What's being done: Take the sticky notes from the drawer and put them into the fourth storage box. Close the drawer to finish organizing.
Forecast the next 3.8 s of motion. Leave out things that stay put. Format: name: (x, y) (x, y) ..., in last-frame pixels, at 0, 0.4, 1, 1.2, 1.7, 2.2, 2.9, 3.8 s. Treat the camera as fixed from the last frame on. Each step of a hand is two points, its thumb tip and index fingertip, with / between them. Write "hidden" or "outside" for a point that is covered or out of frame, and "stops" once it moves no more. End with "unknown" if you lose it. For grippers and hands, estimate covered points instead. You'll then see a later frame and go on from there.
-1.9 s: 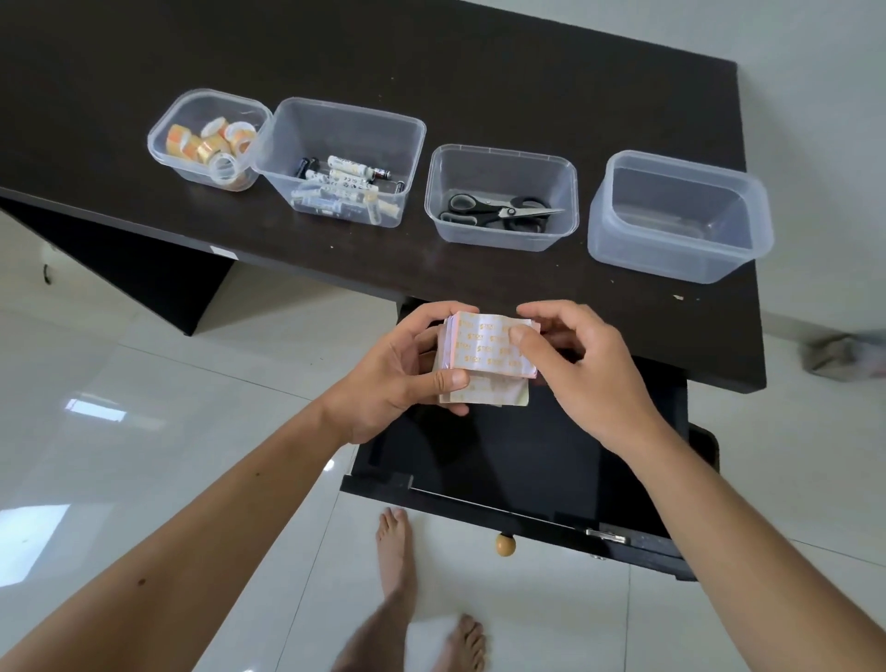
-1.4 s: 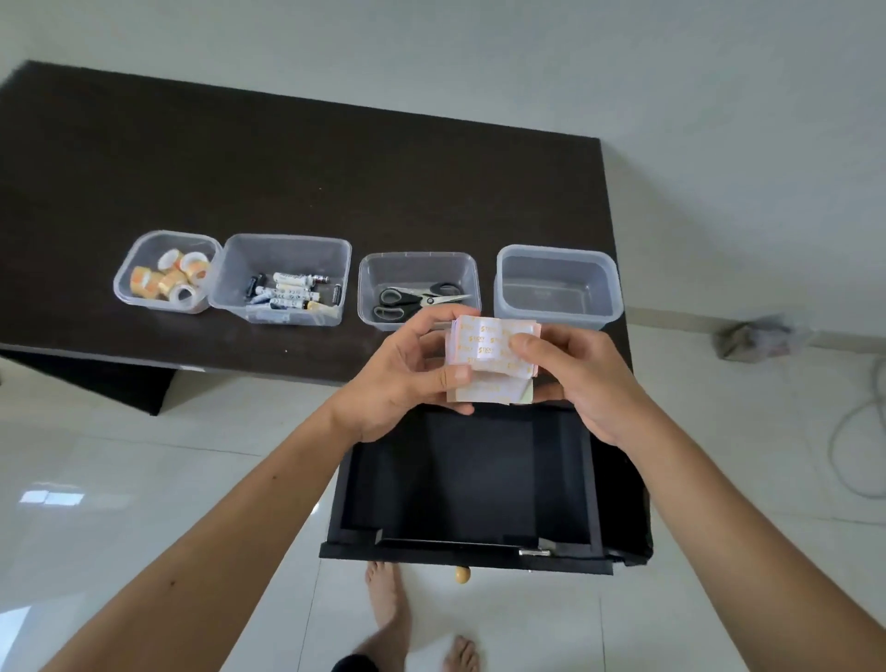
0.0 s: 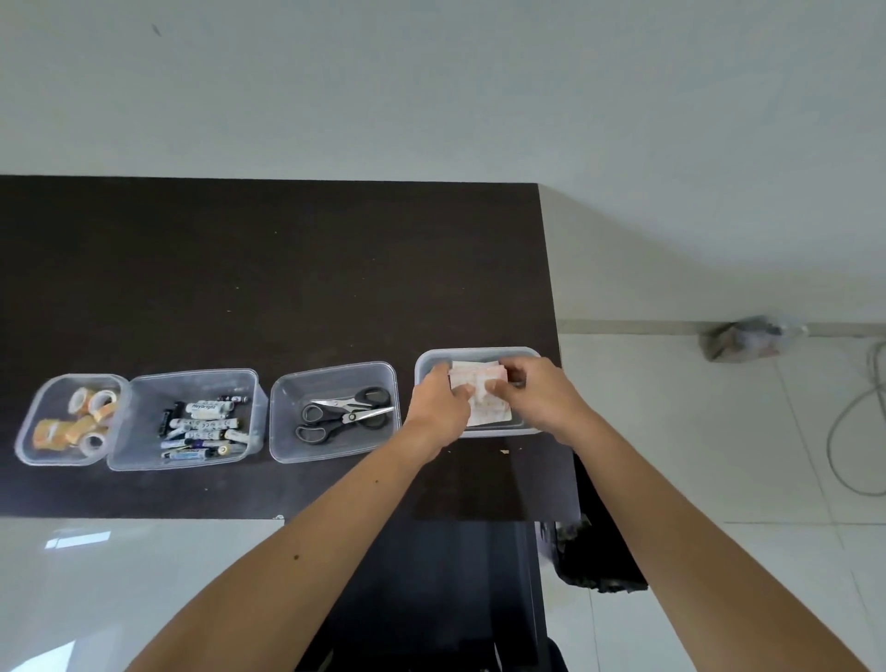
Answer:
black drawer with wooden knob: (432, 603) (432, 603) (432, 603) (432, 603) (432, 603) (413, 580) (408, 522) (414, 496)
left hand: (463, 383)/(457, 366) (460, 382)/(450, 375) (461, 384)/(446, 361) (432, 404)/(413, 357) (392, 623)/(380, 576) outside (375, 609)/(360, 577) (360, 491)/(346, 500)
right hand: (488, 382)/(492, 382) (487, 379)/(499, 396) (492, 374)/(506, 354) (495, 391)/(503, 378) (439, 612)/(446, 580) outside (441, 616)/(460, 580) (453, 495)/(472, 496)

